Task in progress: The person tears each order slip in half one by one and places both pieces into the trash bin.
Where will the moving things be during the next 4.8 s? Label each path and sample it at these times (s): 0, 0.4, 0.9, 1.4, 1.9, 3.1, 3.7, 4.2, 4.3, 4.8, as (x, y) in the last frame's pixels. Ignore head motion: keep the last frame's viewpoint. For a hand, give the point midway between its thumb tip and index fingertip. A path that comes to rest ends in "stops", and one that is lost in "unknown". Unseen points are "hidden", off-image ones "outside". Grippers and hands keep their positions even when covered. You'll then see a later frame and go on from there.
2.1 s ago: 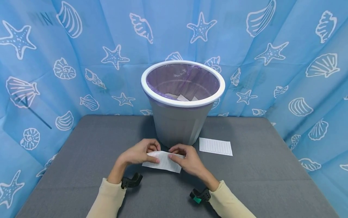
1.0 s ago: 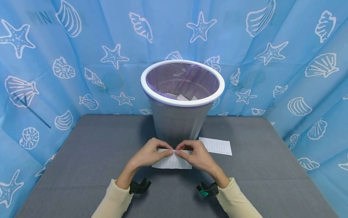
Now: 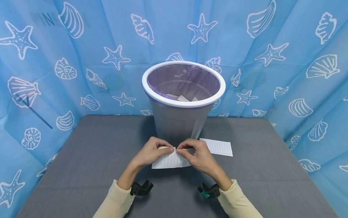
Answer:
white lined order slip: (172, 160) (170, 158) (166, 156) (161, 152) (158, 153) (143, 86) (164, 61) (174, 65) (174, 73) hidden
left hand: (178, 150) (176, 148) (173, 145) (167, 142) (166, 140) (149, 70) (170, 44) (179, 48) (179, 50) (175, 62)
right hand: (180, 152) (181, 149) (185, 147) (189, 145) (196, 141) (243, 73) (220, 48) (204, 54) (204, 56) (210, 65)

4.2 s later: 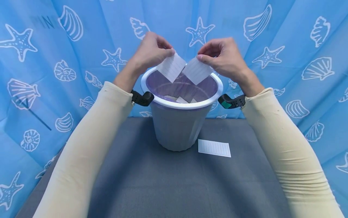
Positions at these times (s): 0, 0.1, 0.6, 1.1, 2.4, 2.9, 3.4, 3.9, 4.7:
white lined order slip: (172, 68) (171, 76) hidden hidden hidden hidden hidden hidden hidden
white lined order slip: (214, 148) (214, 148) (214, 148) (214, 148) (214, 148) (214, 148) (214, 148) (216, 152) (217, 156)
left hand: (176, 51) (177, 53) (173, 65) (162, 92) (171, 139) (185, 150) (201, 153) (210, 149) (212, 152)
right hand: (201, 57) (201, 59) (207, 68) (218, 88) (217, 132) (223, 133) (223, 141) (221, 149) (219, 155)

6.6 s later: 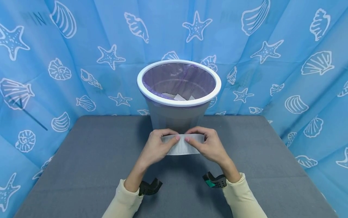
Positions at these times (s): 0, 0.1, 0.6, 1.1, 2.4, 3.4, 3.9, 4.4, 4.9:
white lined order slip: (182, 145) (182, 146) (181, 147) (180, 151) (172, 148) (154, 141) (130, 111) (134, 75) (161, 66)
left hand: (184, 137) (184, 137) (184, 140) (183, 141) (177, 138) (158, 127) (132, 96) (136, 59) (165, 51)
right hand: (188, 138) (188, 138) (187, 140) (187, 142) (195, 135) (212, 127) (232, 102) (243, 65) (216, 53)

